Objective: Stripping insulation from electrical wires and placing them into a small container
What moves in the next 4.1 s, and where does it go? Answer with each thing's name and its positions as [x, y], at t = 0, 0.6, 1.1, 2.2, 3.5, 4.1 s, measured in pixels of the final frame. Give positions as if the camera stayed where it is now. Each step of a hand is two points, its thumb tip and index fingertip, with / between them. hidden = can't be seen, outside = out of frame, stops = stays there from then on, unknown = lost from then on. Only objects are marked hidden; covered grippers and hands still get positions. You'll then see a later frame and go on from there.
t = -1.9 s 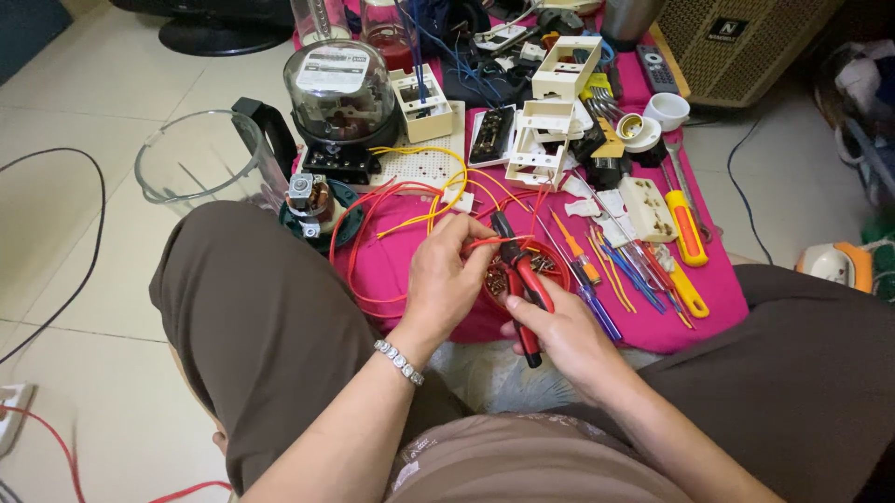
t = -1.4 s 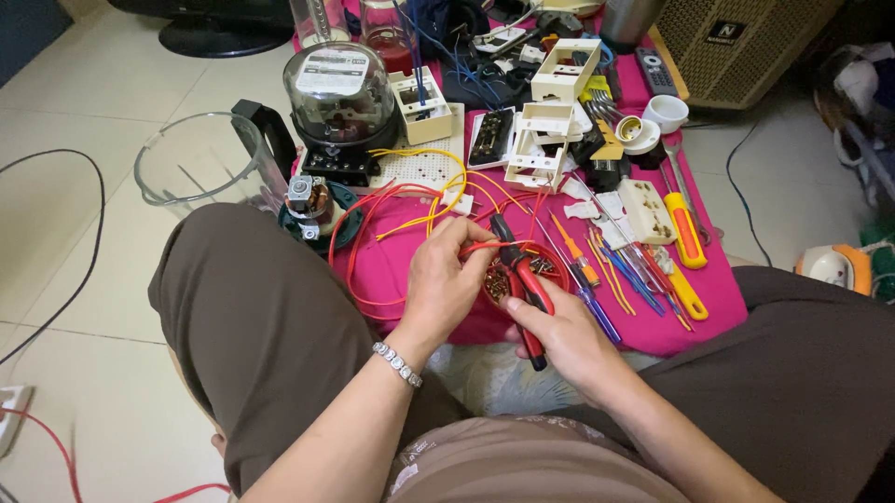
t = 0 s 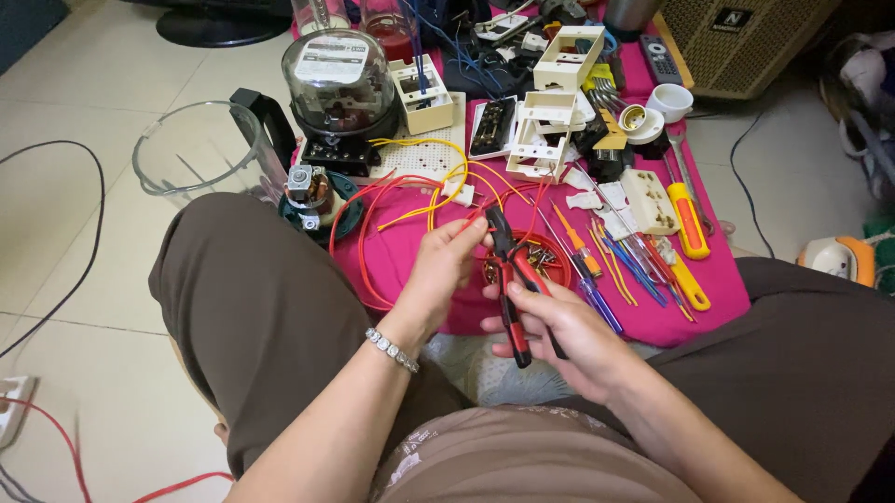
left hand: [482, 221]/[491, 245] [475, 213]/[484, 234] [490, 231]/[498, 243] [490, 250]/[487, 250] [482, 218]/[487, 245] [479, 215]/[480, 242]
right hand: [508, 284]/[492, 283] [507, 270]/[483, 270] [506, 294]/[507, 275] [513, 301]/[522, 278] [505, 282]/[504, 271] [503, 279]/[495, 269]

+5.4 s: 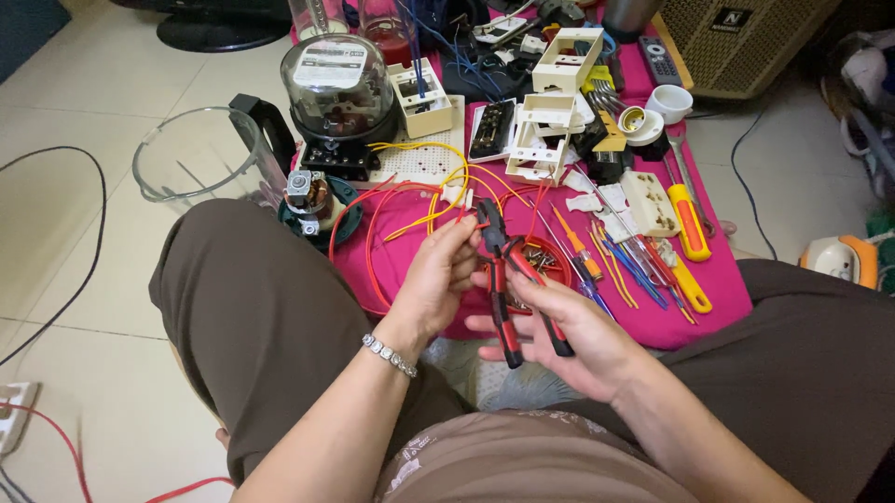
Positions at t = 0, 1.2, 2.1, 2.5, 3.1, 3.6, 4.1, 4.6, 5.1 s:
red and black pliers: [508, 270] [514, 271] [512, 265] [513, 263] [512, 265] [512, 264] [520, 243] [512, 264] [510, 267]
long red wire: [369, 260] [344, 259] [350, 257] [349, 256] [355, 257] [353, 257] [353, 251] [346, 253] [346, 256]
left hand: [473, 217]/[474, 240] [487, 243]/[482, 244] [483, 227]/[482, 235] [481, 229]/[490, 235] [481, 218]/[490, 236] [479, 221]/[489, 231] [491, 234]/[482, 212] [487, 232]/[483, 233] [482, 233]/[481, 238]
right hand: [515, 277]/[483, 270] [508, 289]/[515, 268] [521, 271]/[495, 266] [509, 283]/[511, 260] [522, 266]/[492, 261] [510, 269]/[496, 259] [508, 259]/[521, 242] [500, 281]/[511, 260] [497, 291]/[508, 266]

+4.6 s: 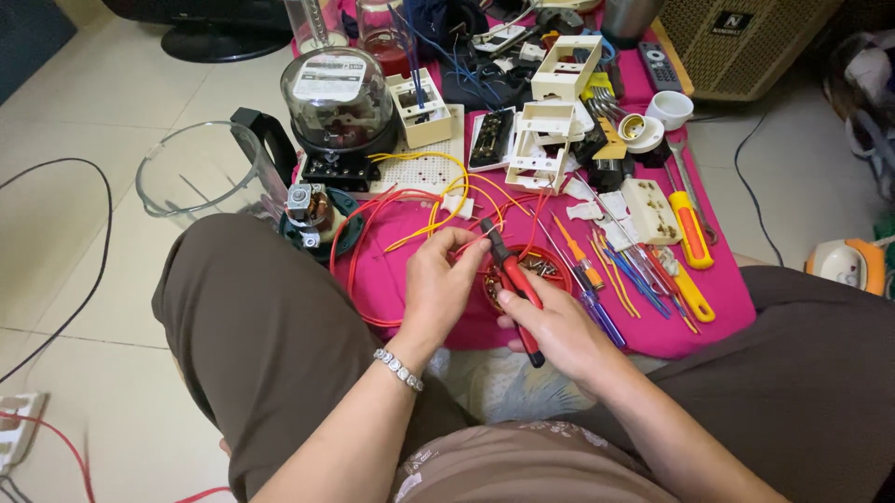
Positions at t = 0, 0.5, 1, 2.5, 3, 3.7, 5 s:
red and black pliers: [513, 279] [511, 282] [514, 285] [515, 282] [510, 277] [511, 274] [538, 303]
left hand: [487, 248]/[484, 248] [483, 249]/[482, 253] [487, 253]/[485, 258] [486, 263]/[483, 262] [479, 246]/[480, 246] [479, 232]/[480, 234] [470, 243]/[475, 239]
right hand: [501, 297]/[512, 275] [498, 307]/[510, 280] [503, 304]/[514, 281] [504, 309]/[512, 282] [513, 285]/[499, 278] [521, 270]/[497, 264] [537, 327]/[538, 288]

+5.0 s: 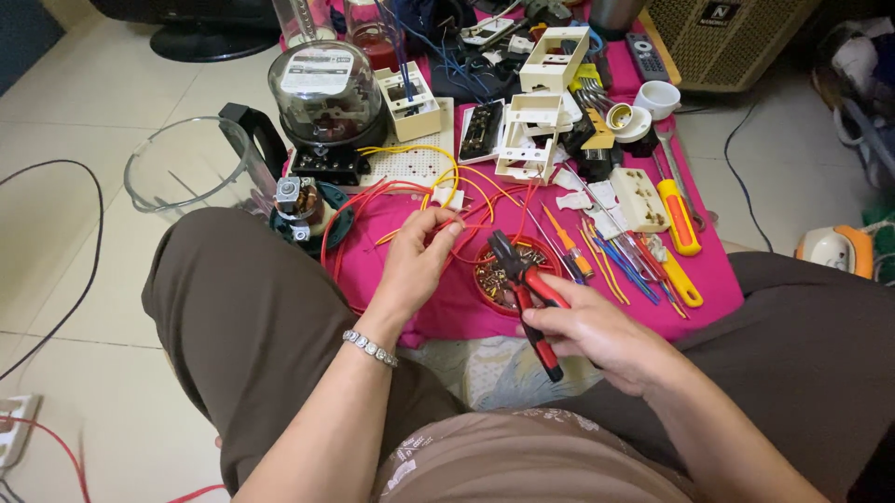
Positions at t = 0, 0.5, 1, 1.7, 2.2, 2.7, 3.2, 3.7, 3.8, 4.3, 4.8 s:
red and black pliers: [527, 289] [534, 295] [548, 273] [497, 290] [497, 290] [510, 294] [579, 300] [595, 295] [606, 268] [589, 253] hidden
long red wire: [337, 256] [339, 256] [342, 255] [330, 269] [329, 269] [326, 265] [325, 270] [324, 271] [325, 271] [329, 268] [329, 264]
short red wire: [520, 228] [523, 225] [522, 210] [519, 228] [518, 230] [517, 228] [516, 231] [518, 232] [519, 231] [521, 229] [524, 200]
left hand: [459, 231]/[464, 227] [471, 239]/[475, 240] [476, 225]/[479, 253] [428, 203]/[451, 203] [428, 204]/[450, 203] [430, 195]/[454, 194] [422, 184]/[444, 183] [450, 205]/[466, 208] [454, 204]/[466, 209] [462, 204]/[474, 207] [476, 212]/[490, 212]
right hand: [525, 313]/[528, 275] [539, 325]/[534, 286] [547, 299]/[544, 263] [492, 314]/[491, 279] [494, 316]/[495, 278] [506, 319]/[505, 284] [573, 331]/[565, 305] [581, 324]/[583, 294] [599, 300]/[610, 264] [582, 273]/[607, 252] [519, 228]/[519, 203]

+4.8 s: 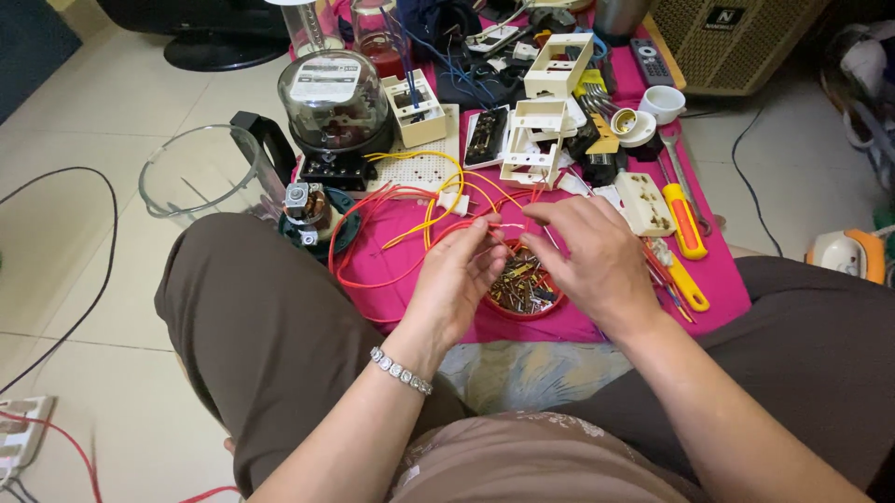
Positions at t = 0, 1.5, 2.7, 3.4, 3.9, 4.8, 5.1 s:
short red wire: [530, 207] [526, 229] [527, 225] stops
left hand: [482, 218]/[496, 219] [488, 223]/[500, 222] [484, 234]/[497, 234] [479, 239]/[489, 240] [488, 235]/[491, 230] [490, 237]/[491, 245] [494, 242]/[499, 248]
right hand: [525, 235]/[525, 210] [529, 242]/[537, 219] [523, 257]/[525, 243] [534, 229]/[517, 246] [501, 269]/[501, 257] [496, 275]/[505, 257] [514, 260]/[507, 272]

